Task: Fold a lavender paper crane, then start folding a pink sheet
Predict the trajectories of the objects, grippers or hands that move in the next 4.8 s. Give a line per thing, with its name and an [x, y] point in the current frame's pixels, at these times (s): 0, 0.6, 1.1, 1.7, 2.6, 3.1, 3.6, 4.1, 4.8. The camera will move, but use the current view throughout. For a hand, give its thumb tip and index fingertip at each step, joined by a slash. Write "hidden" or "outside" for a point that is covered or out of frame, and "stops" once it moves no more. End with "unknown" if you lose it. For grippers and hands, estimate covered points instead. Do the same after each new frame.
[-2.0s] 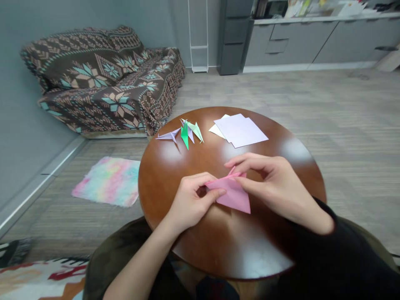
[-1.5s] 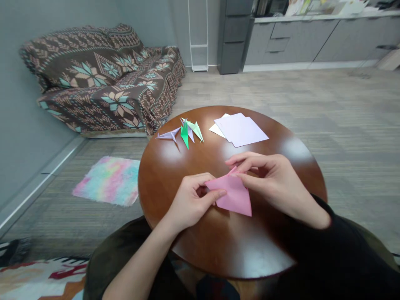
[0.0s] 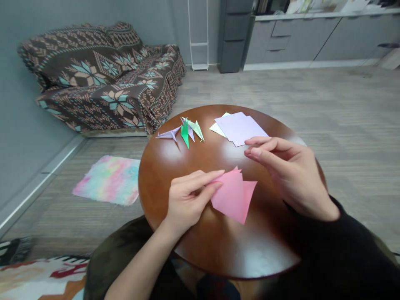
pink origami paper: [233, 195] [232, 196] [225, 197] [227, 197] [221, 204] [221, 195] [221, 188] [232, 183] [228, 189]
left hand: [220, 183]/[225, 172] [222, 185]/[223, 182] [222, 185]/[222, 189] [224, 186]/[225, 191] [228, 196]/[222, 186] [222, 195]/[210, 174] [219, 189]/[203, 171] [214, 187]/[200, 171] [218, 194]/[206, 174]
right hand: [248, 154]/[253, 162] [233, 176]/[234, 179] [229, 175]/[230, 177] [225, 185]/[230, 187] [230, 194]/[235, 200] [235, 188]/[238, 194] [235, 184]/[240, 190] [244, 179]/[254, 181] [241, 179]/[247, 186]

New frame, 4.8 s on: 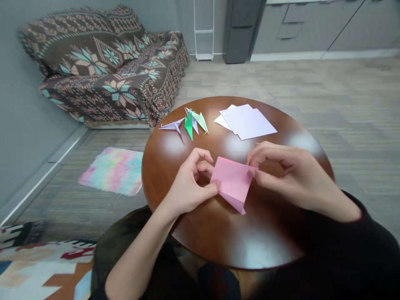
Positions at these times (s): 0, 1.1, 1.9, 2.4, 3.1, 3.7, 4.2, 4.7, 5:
pink origami paper: [234, 182] [234, 180] [226, 173] [228, 183] [223, 181] [222, 182] [232, 184] [240, 177] [232, 163]
left hand: [223, 186]/[211, 166] [220, 185]/[208, 165] [221, 174]/[219, 175] [228, 182]/[223, 185] [224, 181]/[215, 183] [223, 185]/[219, 183] [223, 186]/[212, 189] [220, 186]/[222, 156] [222, 176]/[220, 163]
right hand: [248, 172]/[254, 179] [251, 171]/[256, 175] [241, 167]/[247, 172] [231, 184]/[229, 186] [246, 179]/[251, 182] [226, 185]/[232, 187] [238, 183]/[244, 187] [244, 168]/[253, 174] [252, 145]/[243, 144]

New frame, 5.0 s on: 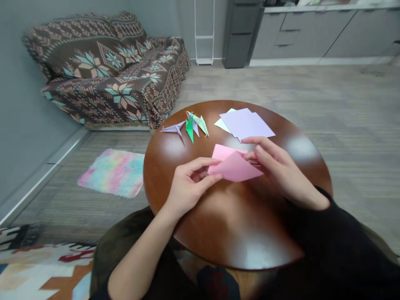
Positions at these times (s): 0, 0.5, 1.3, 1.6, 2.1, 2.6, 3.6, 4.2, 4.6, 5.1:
pink origami paper: [233, 165] [226, 163] [223, 176] [222, 183] [221, 183] [224, 179] [218, 180] [222, 180] [220, 181] [221, 184]
left hand: [224, 177]/[221, 165] [219, 170]/[213, 170] [231, 184]/[228, 169] [219, 170]/[226, 173] [215, 169]/[225, 171] [218, 170]/[213, 164] [214, 167]/[220, 174] [212, 167]/[215, 169] [216, 172]/[217, 172] [214, 172]/[220, 171]
right hand: [252, 147]/[244, 146] [233, 166]/[247, 157] [232, 177]/[231, 178] [232, 180]/[226, 180] [227, 179]/[225, 182] [227, 176]/[232, 162] [225, 179]/[228, 182] [228, 177]/[234, 168] [227, 180]/[233, 174] [228, 181]/[233, 174]

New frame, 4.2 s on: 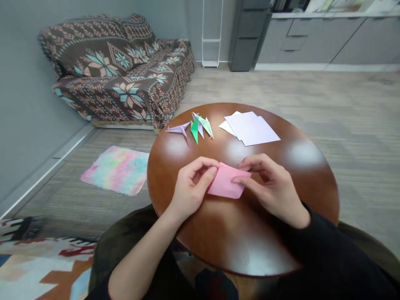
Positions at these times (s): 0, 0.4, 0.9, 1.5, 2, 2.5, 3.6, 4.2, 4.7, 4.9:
left hand: [218, 168]/[221, 171] [222, 174]/[223, 174] [220, 174]/[226, 173] [224, 176]/[227, 174] [226, 177]/[227, 178] [222, 173]/[220, 177] [219, 174]/[223, 170] [216, 174]/[216, 170] stops
right hand: [234, 179]/[240, 171] [233, 182]/[239, 177] [233, 183]/[239, 176] [232, 185]/[240, 176] [233, 182]/[236, 172] [233, 179]/[236, 172] [235, 176]/[237, 182] stops

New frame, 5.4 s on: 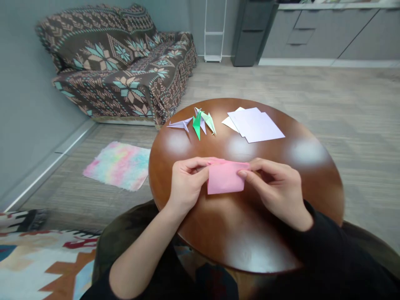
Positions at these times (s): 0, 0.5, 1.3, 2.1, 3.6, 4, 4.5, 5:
pink origami paper: [226, 177] [226, 176] [228, 179] [230, 178] [229, 178] [229, 179] [230, 190] [237, 196]
left hand: [219, 167]/[219, 166] [220, 169]/[219, 166] [224, 171]/[224, 172] [223, 170]/[221, 164] [217, 167]/[217, 162] [222, 167]/[214, 162] [233, 179]/[221, 168] [240, 184]/[224, 171]
right hand: [240, 171]/[243, 179] [241, 171]/[243, 178] [237, 177]/[238, 181] [238, 175]/[240, 178] [240, 176]/[241, 181] [238, 177]/[239, 179] [231, 184]/[235, 187] [232, 185]/[236, 189]

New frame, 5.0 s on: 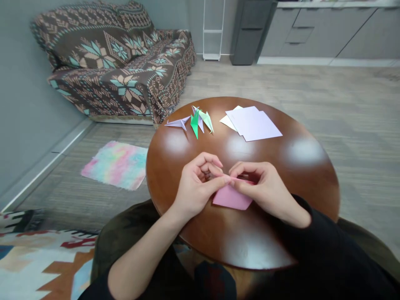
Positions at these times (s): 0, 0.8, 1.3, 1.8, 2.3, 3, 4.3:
pink origami paper: [233, 194] [234, 183] [234, 177] [232, 175] [226, 171] [219, 166] [218, 166]
left hand: [236, 183]/[221, 169] [232, 172]/[226, 180] [226, 167]/[222, 175] [229, 171]/[226, 176] [231, 174]/[229, 174] [223, 168]/[221, 167] [219, 163]/[216, 161]

